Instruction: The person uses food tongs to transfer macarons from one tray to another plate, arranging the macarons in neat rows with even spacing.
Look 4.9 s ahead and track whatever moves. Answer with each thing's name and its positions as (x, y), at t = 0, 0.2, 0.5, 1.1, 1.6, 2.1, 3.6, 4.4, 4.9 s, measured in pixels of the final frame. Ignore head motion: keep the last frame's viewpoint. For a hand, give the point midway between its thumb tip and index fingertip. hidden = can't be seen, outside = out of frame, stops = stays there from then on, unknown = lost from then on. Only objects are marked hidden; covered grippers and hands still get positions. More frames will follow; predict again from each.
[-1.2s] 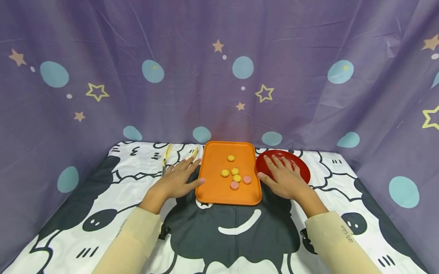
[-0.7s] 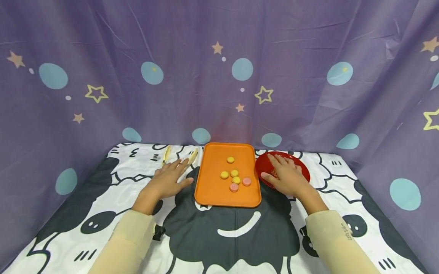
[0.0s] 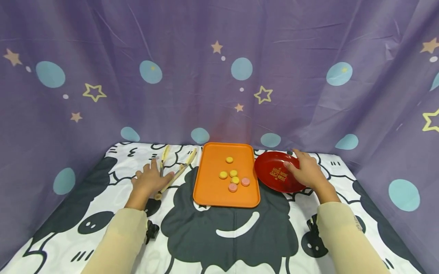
yellow-tipped food tongs: (172, 170) (172, 170) (172, 170) (173, 169) (175, 167) (184, 159) (211, 164) (207, 168) (201, 171)
left hand: (158, 166) (161, 167) (162, 168) (166, 173) (166, 170) (175, 160) (204, 166) (198, 171) (190, 174)
right hand: (284, 156) (294, 156) (301, 158) (303, 166) (301, 166) (302, 165) (303, 175) stops

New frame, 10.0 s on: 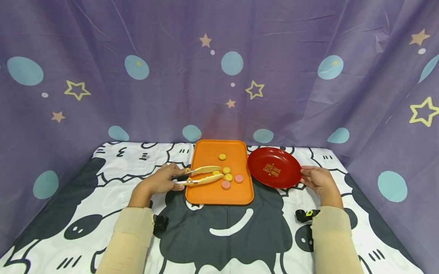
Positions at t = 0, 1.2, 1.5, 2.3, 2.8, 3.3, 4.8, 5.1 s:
yellow-tipped food tongs: (193, 177) (190, 178) (190, 177) (202, 172) (213, 167) (226, 162) (209, 157) (203, 155)
yellow macaron: (216, 173) (216, 173) (216, 173) (227, 168) (238, 165) (251, 162) (275, 165) (275, 165)
left hand: (180, 178) (178, 178) (178, 178) (190, 173) (202, 169) (216, 163) (200, 159) (195, 157)

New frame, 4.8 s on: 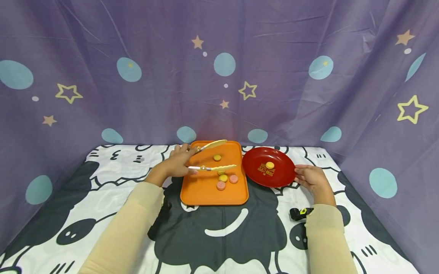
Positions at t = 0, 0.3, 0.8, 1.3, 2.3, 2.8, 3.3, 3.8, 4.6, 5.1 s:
yellow-tipped food tongs: (204, 158) (198, 157) (194, 156) (195, 158) (195, 161) stops
left hand: (195, 160) (189, 159) (184, 159) (185, 161) stops

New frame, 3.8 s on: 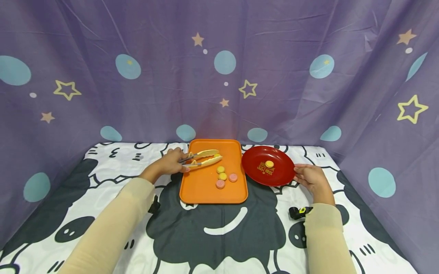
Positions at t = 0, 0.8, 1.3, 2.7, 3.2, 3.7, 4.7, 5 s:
yellow-tipped food tongs: (195, 161) (196, 161) (194, 161) (216, 156) (227, 157) (228, 158) (207, 160) (199, 163)
yellow macaron: (217, 155) (217, 156) (217, 156) (240, 153) (267, 167) (280, 176) stops
left hand: (185, 161) (184, 162) (183, 162) (205, 157) (217, 158) (218, 159) (196, 161) (188, 164)

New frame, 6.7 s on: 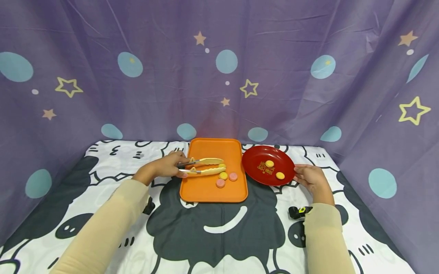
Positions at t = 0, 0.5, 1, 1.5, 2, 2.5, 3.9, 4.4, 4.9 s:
yellow-tipped food tongs: (196, 167) (196, 167) (196, 167) (201, 162) (214, 157) (227, 158) (244, 159) (241, 158) (225, 157)
yellow macaron: (222, 166) (222, 166) (222, 165) (227, 160) (241, 157) (253, 160) (262, 163) stops
left hand: (185, 167) (185, 168) (185, 167) (189, 162) (203, 157) (217, 159) (234, 160) (231, 159) (214, 158)

